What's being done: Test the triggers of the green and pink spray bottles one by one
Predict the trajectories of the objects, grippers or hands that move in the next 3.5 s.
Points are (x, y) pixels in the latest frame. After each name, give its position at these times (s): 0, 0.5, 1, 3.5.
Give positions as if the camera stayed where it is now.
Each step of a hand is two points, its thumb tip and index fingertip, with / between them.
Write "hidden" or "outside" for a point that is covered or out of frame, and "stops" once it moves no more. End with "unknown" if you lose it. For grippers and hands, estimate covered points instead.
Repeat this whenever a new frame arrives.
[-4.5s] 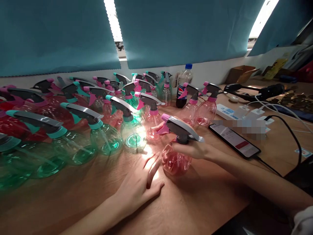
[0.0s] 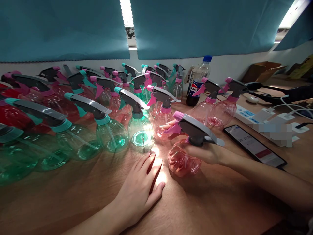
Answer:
right hand: (184, 143)/(183, 144) (182, 142)/(175, 144) unknown

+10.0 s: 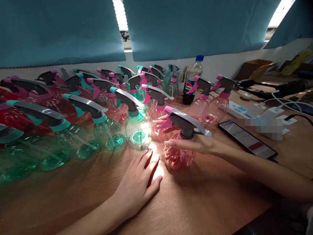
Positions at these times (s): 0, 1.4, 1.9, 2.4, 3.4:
left hand: (159, 176)/(161, 159) (173, 158)/(174, 147) (174, 156)/(175, 145) (186, 154)/(187, 144) (195, 153)/(200, 145)

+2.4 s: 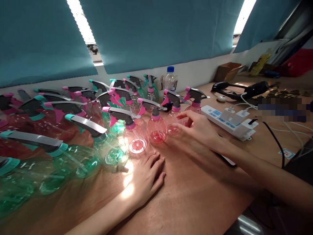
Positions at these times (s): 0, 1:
left hand: (163, 173)/(165, 160) (172, 171)/(176, 161)
right hand: (176, 125)/(176, 118) (174, 120)/(178, 111)

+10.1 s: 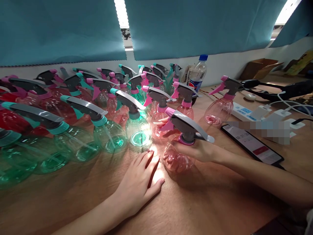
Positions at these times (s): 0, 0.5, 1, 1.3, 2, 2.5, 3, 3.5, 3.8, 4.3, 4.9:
right hand: (175, 143)/(173, 146) (171, 143)/(174, 149) (169, 142)/(172, 147) (173, 142)/(170, 145) (175, 144)/(185, 146) (175, 143)/(181, 148) (174, 143)/(169, 143) (174, 144)/(175, 148) (174, 144)/(181, 149) (178, 144)/(181, 145) (177, 148)/(185, 149)

